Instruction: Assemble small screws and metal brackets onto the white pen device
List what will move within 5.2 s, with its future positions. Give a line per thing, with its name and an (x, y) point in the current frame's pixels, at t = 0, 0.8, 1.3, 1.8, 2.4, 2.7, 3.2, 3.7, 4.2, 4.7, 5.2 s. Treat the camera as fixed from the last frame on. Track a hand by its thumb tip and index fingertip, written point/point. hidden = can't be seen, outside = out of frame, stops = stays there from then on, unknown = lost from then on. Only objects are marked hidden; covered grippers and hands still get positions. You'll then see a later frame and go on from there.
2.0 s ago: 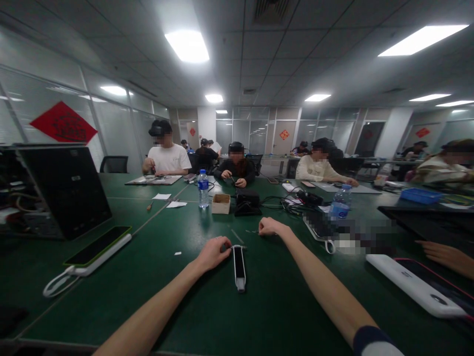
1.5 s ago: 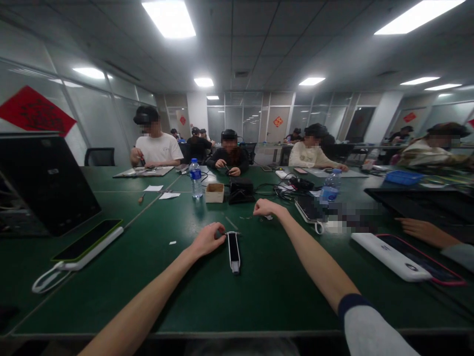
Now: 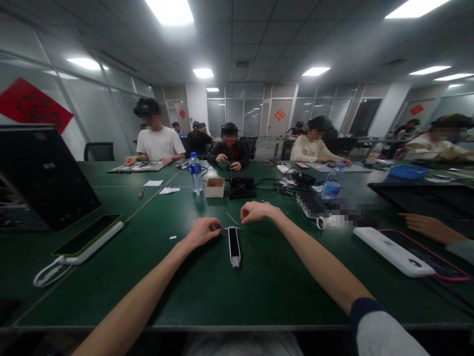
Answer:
left hand: (219, 230)/(222, 229) (225, 230)/(227, 230) (226, 232)/(228, 228) (225, 233)/(228, 230) (224, 233)/(227, 230) (224, 234)/(227, 227) (225, 231)/(225, 229) (227, 229)/(228, 226) (231, 228)/(232, 227) (221, 231)/(222, 230) (226, 231)/(226, 230)
right hand: (244, 224)/(244, 223) (243, 232)/(244, 232) (273, 202)/(270, 200) (273, 196)/(274, 193) (274, 202)/(276, 202) (275, 211)/(276, 212) (271, 216)/(271, 216) (240, 226)/(235, 224) (234, 226)/(234, 224) (242, 225)/(241, 227) (240, 228)/(239, 230)

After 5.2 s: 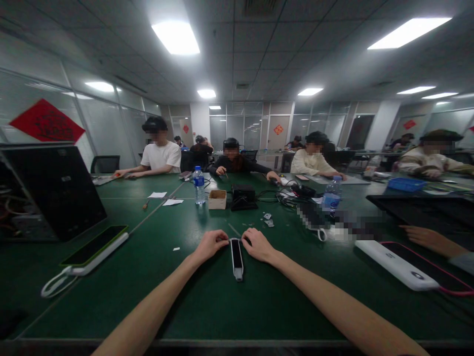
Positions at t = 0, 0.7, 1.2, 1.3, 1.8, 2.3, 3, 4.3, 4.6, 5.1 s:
small metal bracket: (270, 223) (270, 223) (270, 223) (270, 223) (268, 221) (267, 223) (227, 226) (223, 241) stops
left hand: (229, 242)/(229, 241) (228, 243)/(228, 241) (229, 241)/(230, 240) (229, 241)/(231, 240) (230, 243)/(230, 237) (229, 239)/(228, 234) (228, 228)/(228, 231) (222, 236)/(227, 236) (225, 237)/(229, 237) (224, 240)/(228, 239)
right hand: (243, 239)/(242, 242) (242, 239)/(242, 242) (242, 240)/(241, 241) (242, 240)/(241, 241) (269, 223)/(270, 224) (267, 223)/(268, 223) (236, 247)/(228, 229) (244, 242)/(243, 242) stops

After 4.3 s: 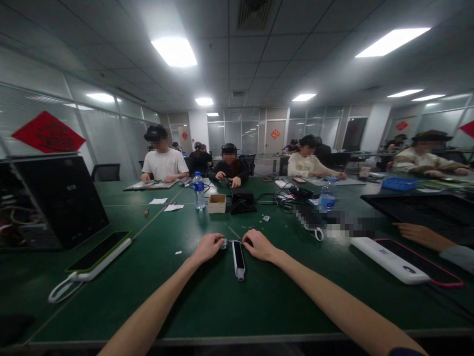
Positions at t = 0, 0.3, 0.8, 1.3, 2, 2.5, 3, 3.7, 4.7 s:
small metal bracket: (266, 218) (266, 218) (266, 218) (266, 220) (266, 223) (249, 243) (248, 245) stops
right hand: (244, 244)/(243, 244) (244, 244)/(243, 244) (244, 245)/(242, 244) (264, 222)/(259, 216) (271, 234)/(267, 231) (245, 241)/(244, 242) (244, 242)/(243, 242) (244, 244)/(238, 239) (264, 232)/(263, 232)

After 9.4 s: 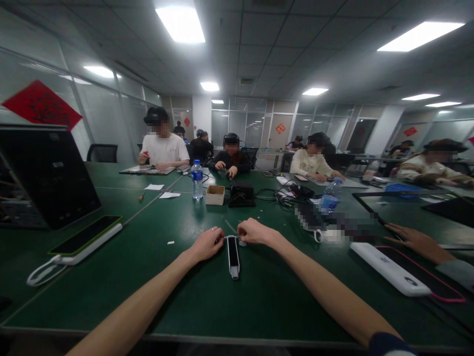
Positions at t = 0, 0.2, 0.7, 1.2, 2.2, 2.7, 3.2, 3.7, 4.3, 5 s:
left hand: (222, 239)/(223, 241) (222, 239)/(223, 241) (222, 240)/(223, 241) (223, 240)/(223, 241) (225, 236)/(225, 237) (226, 235)/(226, 236) (224, 232)/(225, 230) (226, 234)/(224, 234) (226, 237)/(226, 236) (229, 234)/(229, 233)
right hand: (244, 239)/(240, 239) (244, 240)/(240, 238) (243, 240)/(239, 238) (242, 238)/(240, 238) (252, 220)/(251, 219) (251, 223)/(250, 223) (230, 227)/(228, 229) (227, 231)/(225, 233) (246, 230)/(245, 231) (245, 236)/(245, 236)

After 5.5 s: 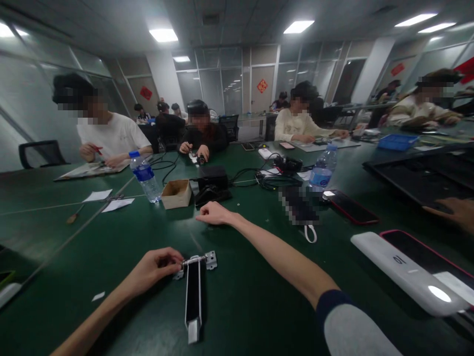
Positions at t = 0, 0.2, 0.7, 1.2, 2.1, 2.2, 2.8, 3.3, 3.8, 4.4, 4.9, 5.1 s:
white pen-shaped device with black center: (193, 295) (194, 292) (194, 287) (193, 283) (195, 295) stops
right hand: (198, 219)/(204, 223) (193, 227)/(200, 228) (194, 227)/(201, 229) (197, 228)/(198, 227) (215, 229)/(195, 218) (215, 229)/(197, 214) (208, 230)/(211, 209) (238, 218)/(236, 206) (234, 220)/(233, 220) (214, 245)/(212, 243) (213, 251)/(209, 248) (212, 251)/(208, 249)

